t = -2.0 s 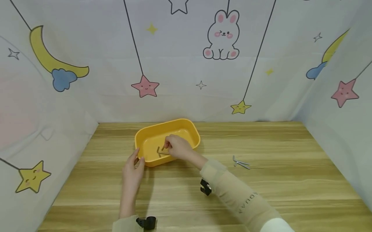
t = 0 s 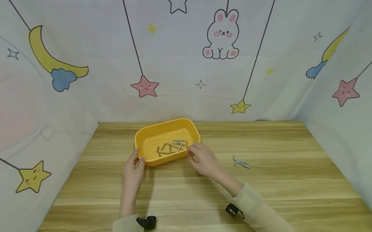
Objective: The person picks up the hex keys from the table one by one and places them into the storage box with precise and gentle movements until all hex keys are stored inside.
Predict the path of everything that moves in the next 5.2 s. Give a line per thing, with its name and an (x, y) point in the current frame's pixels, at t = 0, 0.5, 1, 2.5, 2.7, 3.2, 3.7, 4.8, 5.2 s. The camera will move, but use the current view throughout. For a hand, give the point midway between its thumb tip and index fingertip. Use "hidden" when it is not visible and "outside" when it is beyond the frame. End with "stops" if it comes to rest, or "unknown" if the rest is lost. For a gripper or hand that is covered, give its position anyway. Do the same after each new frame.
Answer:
silver hex key: (242, 162) (242, 162) (242, 162) (238, 163) (239, 163) (239, 163) (238, 163) (237, 165) (233, 162)
right hand: (186, 156) (199, 162) (210, 165) (235, 164) (236, 164) (237, 164) (237, 164) (236, 165) (231, 163)

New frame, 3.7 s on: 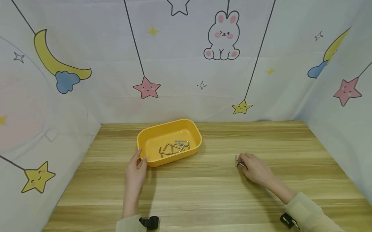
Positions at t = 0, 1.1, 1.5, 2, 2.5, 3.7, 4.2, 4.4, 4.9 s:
silver hex key: (240, 164) (239, 165) (235, 162) (232, 161) (229, 156) (211, 140) (203, 135) (201, 135) (193, 135)
right hand: (238, 164) (238, 165) (233, 163) (230, 161) (227, 156) (210, 141) (201, 136) (198, 136) (191, 136)

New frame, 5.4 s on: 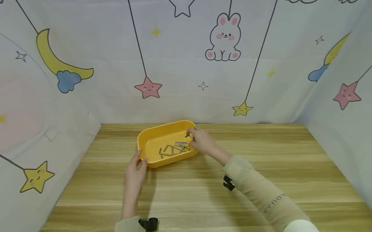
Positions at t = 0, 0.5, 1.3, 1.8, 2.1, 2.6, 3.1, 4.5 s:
right hand: (187, 138) (185, 137) (182, 137) (182, 136) (182, 137) (183, 137) (188, 137) (212, 152)

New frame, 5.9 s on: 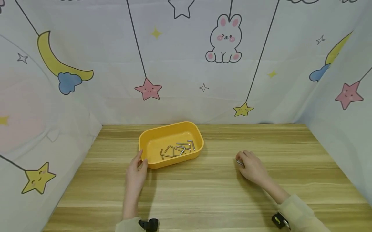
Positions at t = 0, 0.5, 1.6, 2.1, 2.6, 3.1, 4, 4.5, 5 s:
silver hex key: (240, 163) (239, 163) (238, 163) (235, 161) (230, 157) (224, 152) (210, 143) (197, 141) (187, 143)
right hand: (235, 163) (236, 162) (235, 163) (232, 161) (226, 157) (219, 152) (206, 144) (194, 141) (184, 143)

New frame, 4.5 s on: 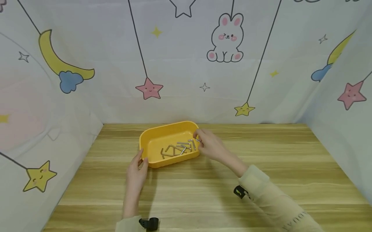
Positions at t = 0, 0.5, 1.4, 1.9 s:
silver hex key: (198, 140) (188, 142) (175, 140) (167, 142)
right hand: (195, 141) (184, 142) (172, 142) (166, 143)

